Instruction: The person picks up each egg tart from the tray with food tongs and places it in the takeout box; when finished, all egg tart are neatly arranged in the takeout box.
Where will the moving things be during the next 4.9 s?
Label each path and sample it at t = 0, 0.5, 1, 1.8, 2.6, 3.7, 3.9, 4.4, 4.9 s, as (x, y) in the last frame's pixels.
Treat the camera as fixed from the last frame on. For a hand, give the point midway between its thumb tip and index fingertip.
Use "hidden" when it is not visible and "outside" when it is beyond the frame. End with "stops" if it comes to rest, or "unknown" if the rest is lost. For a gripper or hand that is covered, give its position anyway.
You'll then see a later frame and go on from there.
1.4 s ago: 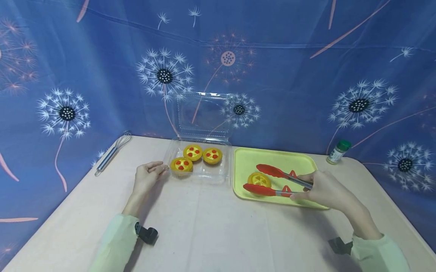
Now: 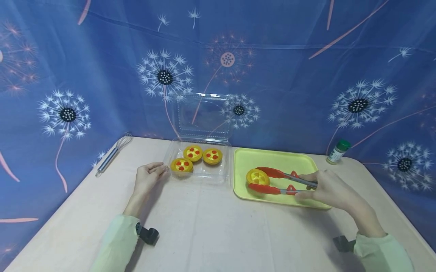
red and steel food tongs: (293, 186) (285, 175) (265, 164) (236, 168) (233, 164) (229, 164) (230, 163) (233, 163) (238, 163)
egg tart with yellow topping: (258, 180) (249, 166) (230, 151) (206, 162) (207, 164) (204, 165) (205, 168) stops
right hand: (302, 189) (294, 178) (271, 168) (243, 177) (243, 174) (240, 173) (239, 172) (240, 169) (245, 168)

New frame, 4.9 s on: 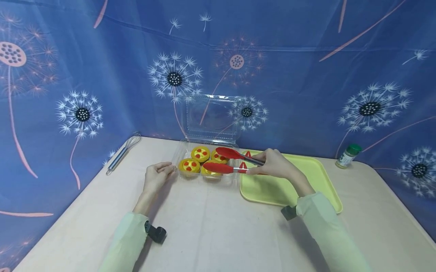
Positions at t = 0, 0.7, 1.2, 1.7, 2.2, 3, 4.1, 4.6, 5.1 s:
red and steel food tongs: (245, 165) (283, 172) (336, 189) (367, 203) (398, 217) hidden (389, 218) stops
left hand: (173, 166) (174, 167) (174, 167) (173, 166) (174, 166) (173, 167) (175, 165) (174, 147) (182, 137)
right hand: (252, 170) (292, 174) (348, 192) unknown

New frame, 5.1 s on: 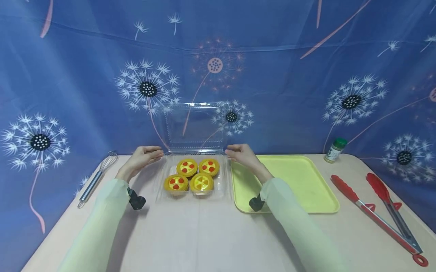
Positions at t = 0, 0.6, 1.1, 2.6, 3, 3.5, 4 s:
clear plastic hinged takeout box: (195, 164) (196, 162) (194, 160) (194, 178) (195, 176) (192, 175) hidden
left hand: (163, 150) (173, 148) (172, 146) (169, 154) (167, 155) (158, 178) unknown
right hand: (231, 150) (222, 148) (223, 147) (226, 153) (229, 155) (232, 180) unknown

